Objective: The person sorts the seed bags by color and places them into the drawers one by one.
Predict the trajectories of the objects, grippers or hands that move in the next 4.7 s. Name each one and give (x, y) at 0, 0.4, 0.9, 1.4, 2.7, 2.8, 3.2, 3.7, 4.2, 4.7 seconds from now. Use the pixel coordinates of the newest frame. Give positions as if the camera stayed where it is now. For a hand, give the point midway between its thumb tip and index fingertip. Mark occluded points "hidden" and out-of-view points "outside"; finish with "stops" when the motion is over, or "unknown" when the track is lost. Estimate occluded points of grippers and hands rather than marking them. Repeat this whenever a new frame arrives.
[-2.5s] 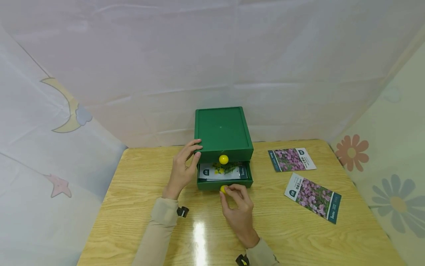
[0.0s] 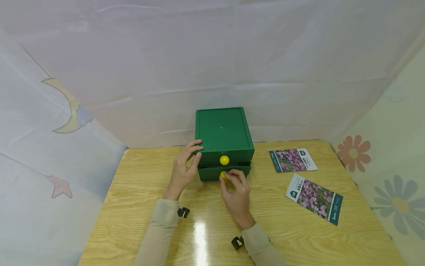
right hand: (226, 177) (225, 175) (226, 173) (230, 176) (228, 179) (228, 180) (229, 183) (229, 186) (230, 191) (230, 193)

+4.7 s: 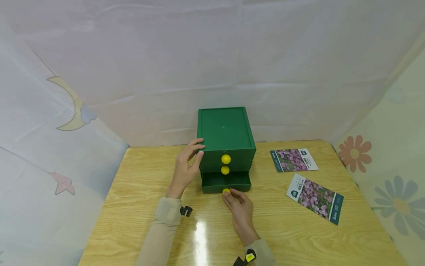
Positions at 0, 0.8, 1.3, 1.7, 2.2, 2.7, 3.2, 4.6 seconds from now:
green drawer with yellow knob: (226, 184) (227, 187) (226, 190) (226, 193) stops
right hand: (231, 193) (232, 199) (232, 205) (232, 210) (233, 214) (232, 218) (235, 221) (284, 206)

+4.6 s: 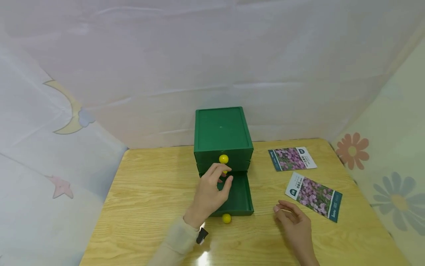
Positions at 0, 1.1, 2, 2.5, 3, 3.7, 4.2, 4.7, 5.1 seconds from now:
pink flower seed packet: (313, 197) (313, 195) (315, 194) (315, 193) (315, 195) (316, 196) (313, 195) (307, 194) (297, 193)
left hand: (237, 176) (273, 183) (296, 186) (296, 192) (300, 196) (295, 197) (294, 192) (289, 190) (277, 188)
right hand: (283, 205) (329, 195) (335, 198) (340, 200) (345, 203) (348, 204) unknown

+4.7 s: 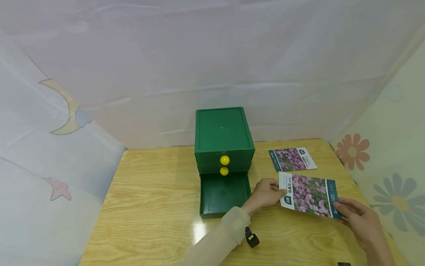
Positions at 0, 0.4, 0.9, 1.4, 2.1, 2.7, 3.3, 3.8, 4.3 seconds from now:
pink flower seed packet: (309, 195) (299, 194) (285, 195) (271, 195) (258, 193) (247, 194) (236, 193) (229, 192) (226, 189)
left hand: (290, 191) (279, 190) (263, 191) (249, 192) (238, 191) (227, 194) (216, 195) (211, 194) (207, 194)
right hand: (339, 203) (331, 201) (316, 201) (303, 200) (289, 196) (277, 195) (265, 197) (259, 198) (255, 195)

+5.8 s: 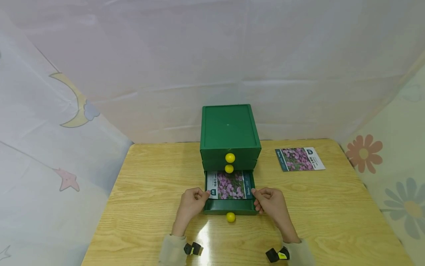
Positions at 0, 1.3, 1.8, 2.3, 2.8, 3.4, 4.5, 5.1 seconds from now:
pink flower seed packet: (299, 159) (299, 159) (299, 159) (299, 159) (299, 159) (299, 159) (300, 160) (302, 167)
left hand: (213, 197) (232, 195) (249, 191) (261, 190) (266, 189) (275, 184) (290, 178) (283, 174)
right hand: (258, 195) (281, 178) (296, 168) (305, 162) (310, 158) (313, 159) (327, 162) (331, 172)

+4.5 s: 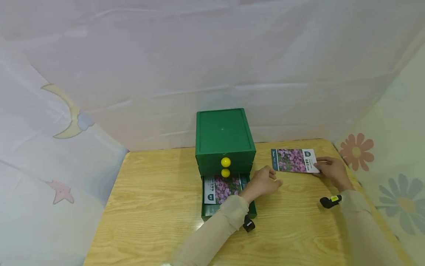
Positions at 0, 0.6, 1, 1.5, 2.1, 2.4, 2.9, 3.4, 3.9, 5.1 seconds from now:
pink flower seed packet: (295, 160) (297, 168) (297, 175) (300, 179) (302, 181) (300, 182) (295, 186) (286, 188) (275, 190) (253, 192)
left hand: (286, 179) (279, 175) (282, 177) (283, 183) (281, 186) (277, 186) (277, 190) (265, 190) (255, 193) (234, 200)
right hand: (321, 162) (326, 171) (326, 176) (331, 181) (334, 187) (332, 188) (329, 192) (319, 194) (309, 198) (285, 199)

